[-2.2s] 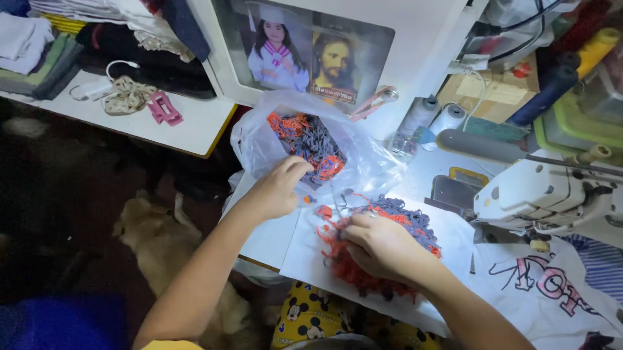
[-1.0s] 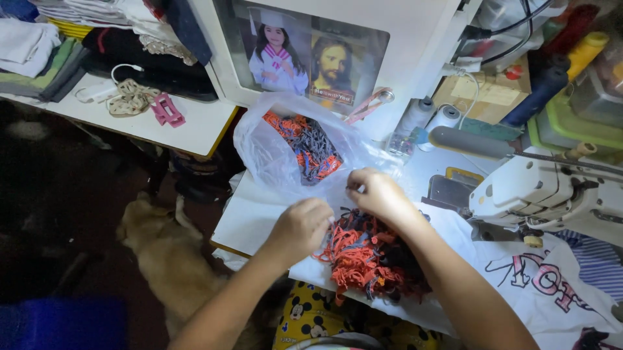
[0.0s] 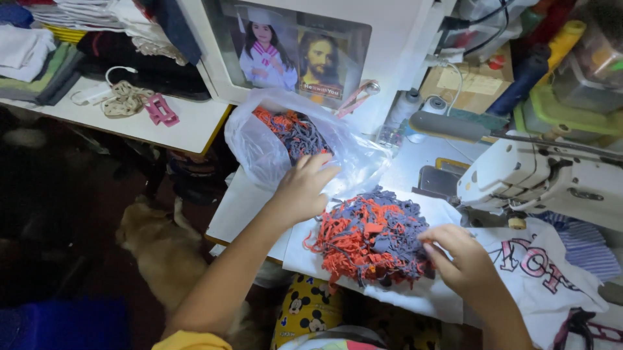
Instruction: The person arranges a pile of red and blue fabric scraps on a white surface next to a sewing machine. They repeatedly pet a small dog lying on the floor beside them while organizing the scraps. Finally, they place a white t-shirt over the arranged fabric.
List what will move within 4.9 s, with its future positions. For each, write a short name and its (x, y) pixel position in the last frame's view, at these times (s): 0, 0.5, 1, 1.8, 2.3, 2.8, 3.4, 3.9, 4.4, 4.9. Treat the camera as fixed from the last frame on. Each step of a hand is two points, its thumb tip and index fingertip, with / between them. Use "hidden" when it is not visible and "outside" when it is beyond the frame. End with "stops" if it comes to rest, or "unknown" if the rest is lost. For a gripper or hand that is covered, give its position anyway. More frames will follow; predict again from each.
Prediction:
translucent plastic bag of fabric scraps: (300, 144) (285, 126) stops
pile of red and blue fabric scraps: (372, 239) (369, 236) (378, 231) (371, 226) (376, 242) (372, 238) (376, 235) (374, 232) (369, 228) (373, 233)
white rectangular cloth: (375, 251) (375, 251) (375, 251) (376, 239) (369, 244) (365, 240) (372, 234) stops
left hand: (312, 192)/(337, 173) (296, 124)/(302, 121) (284, 113)/(289, 113) (304, 237)/(306, 218) (357, 228)/(335, 196) (337, 159)/(327, 129) (322, 187)/(310, 170) (325, 209)/(321, 194) (319, 204)/(310, 185) (313, 216)/(321, 200)
right hand: (429, 247)/(419, 242) (394, 240)/(396, 224) (347, 282)/(328, 250) (353, 215)/(341, 197) (360, 193)/(353, 187) (364, 195)/(350, 181) (369, 203)/(363, 184) (367, 186)/(364, 178) (365, 175)/(357, 152) (355, 188)/(353, 180)

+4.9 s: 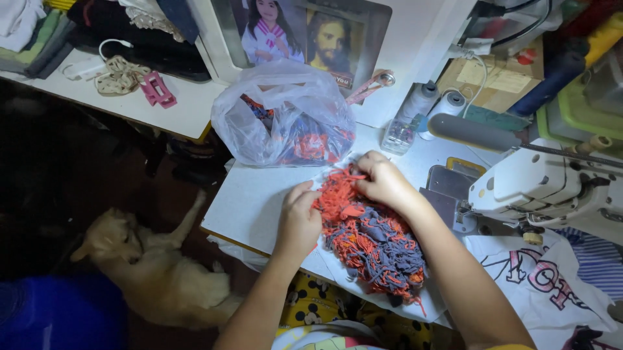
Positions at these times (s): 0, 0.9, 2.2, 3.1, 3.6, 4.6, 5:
translucent plastic bag of fabric scraps: (283, 115) (283, 115) (283, 115) (283, 115) (283, 115) (283, 115) (300, 113)
pile of red and blue fabric scraps: (372, 233) (370, 231) (369, 210) (375, 219) stops
left hand: (309, 212)/(320, 195) (314, 207)/(315, 202) (341, 207)/(338, 192) (400, 292)/(409, 281) (410, 261)/(412, 231) (389, 262)/(395, 225) (311, 162)/(259, 101)
right hand: (356, 184)/(355, 175) (341, 197)/(331, 192) (413, 240)/(419, 214) (450, 239)/(443, 218) (420, 227)/(415, 214) (442, 231)/(430, 210) (383, 257)/(384, 226)

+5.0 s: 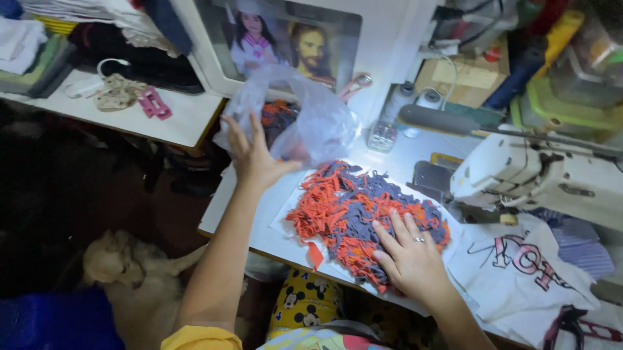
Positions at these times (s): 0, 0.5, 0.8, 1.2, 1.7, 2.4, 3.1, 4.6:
translucent plastic bag of fabric scraps: (289, 119) (287, 116) (273, 101) (122, 140) (136, 197) (183, 84) (161, 87) (152, 86)
pile of red and blue fabric scraps: (365, 219) (361, 215) (362, 217) (360, 221) (360, 221) (359, 219) (363, 217) (344, 212)
white rectangular cloth: (362, 226) (362, 226) (362, 226) (362, 226) (362, 226) (362, 226) (362, 226) (346, 218)
left hand: (302, 162)/(248, 108) (275, 123)/(267, 106) (236, 92)/(246, 86) (51, 140)/(49, 125) (90, 200)/(89, 184) (136, 74)/(133, 56) (156, 79)/(145, 73) (298, 148)/(299, 132)
right hand: (376, 250)/(375, 221) (345, 266)/(337, 234) (326, 251)/(313, 254) (347, 223)/(343, 224) (361, 234)/(352, 222) (395, 244)/(388, 227) (371, 235)/(369, 215) (328, 161)/(331, 152)

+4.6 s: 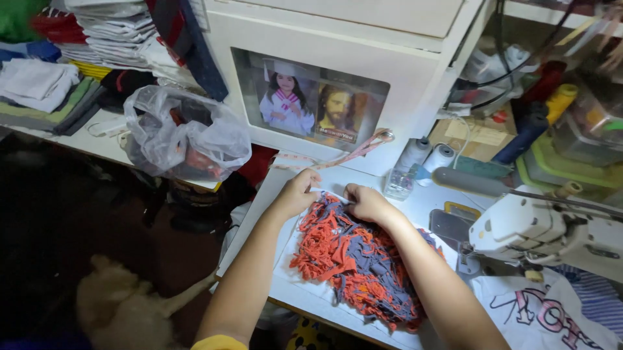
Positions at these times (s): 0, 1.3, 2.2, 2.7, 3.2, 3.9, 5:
left hand: (317, 196)/(318, 181) (318, 185)/(321, 185) (322, 207)/(327, 181) (320, 196)/(321, 188) (326, 203)/(318, 189) (317, 210)/(321, 203) (307, 268)/(308, 256)
right hand: (345, 209)/(347, 200) (328, 196)/(325, 184) (341, 198)/(340, 192) (371, 221)/(371, 214) (359, 204)/(357, 195) (331, 226)/(323, 211) (348, 241)/(334, 222)

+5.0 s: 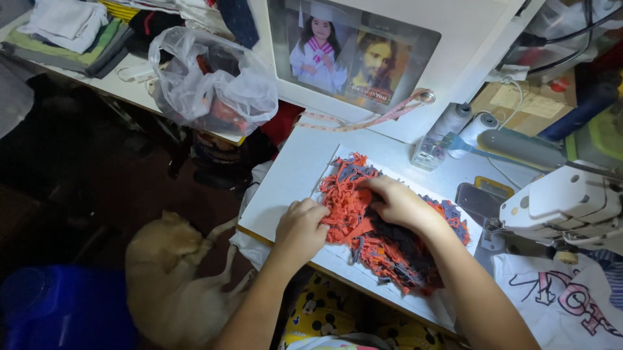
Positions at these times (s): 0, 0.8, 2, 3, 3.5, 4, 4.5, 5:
left hand: (324, 228)/(327, 216) (367, 225)/(359, 219) (366, 206)/(375, 186) (381, 225)/(385, 222) (389, 234)/(396, 229) (413, 255)/(419, 235) (411, 274)/(419, 268) (407, 270)/(419, 261)
right hand: (369, 206)/(357, 185) (369, 165)/(370, 157) (396, 190)/(396, 184) (400, 216)/(406, 212) (435, 233)/(435, 232) (446, 275)/(448, 267) (441, 286)/(435, 274) (437, 289)/(437, 264)

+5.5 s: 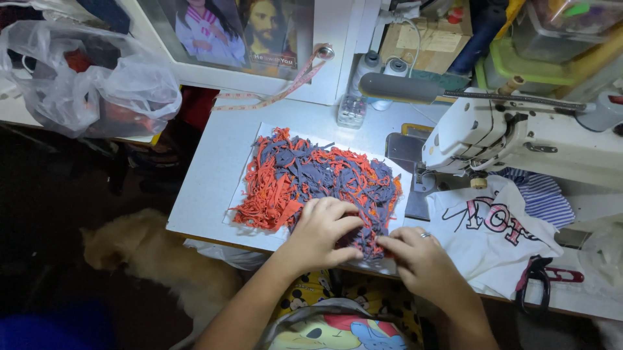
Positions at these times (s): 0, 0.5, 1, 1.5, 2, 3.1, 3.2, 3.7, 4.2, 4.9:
left hand: (362, 257)/(360, 226) (372, 209)/(373, 193) (370, 171)/(373, 161) (374, 169)/(374, 165) (387, 180)/(392, 173) (374, 207)/(371, 175) (354, 200)/(352, 185) (352, 219)/(348, 208) (251, 184)/(245, 175) (243, 193)/(235, 190)
right hand: (398, 260)/(377, 241) (396, 196)/(400, 183) (400, 190)/(398, 186) (397, 184)/(403, 179) (397, 194)/(401, 165) (389, 188)/(386, 173) (378, 186)/(373, 171) (371, 171)/(367, 159) (334, 183)/(328, 177) (276, 219)/(271, 202)

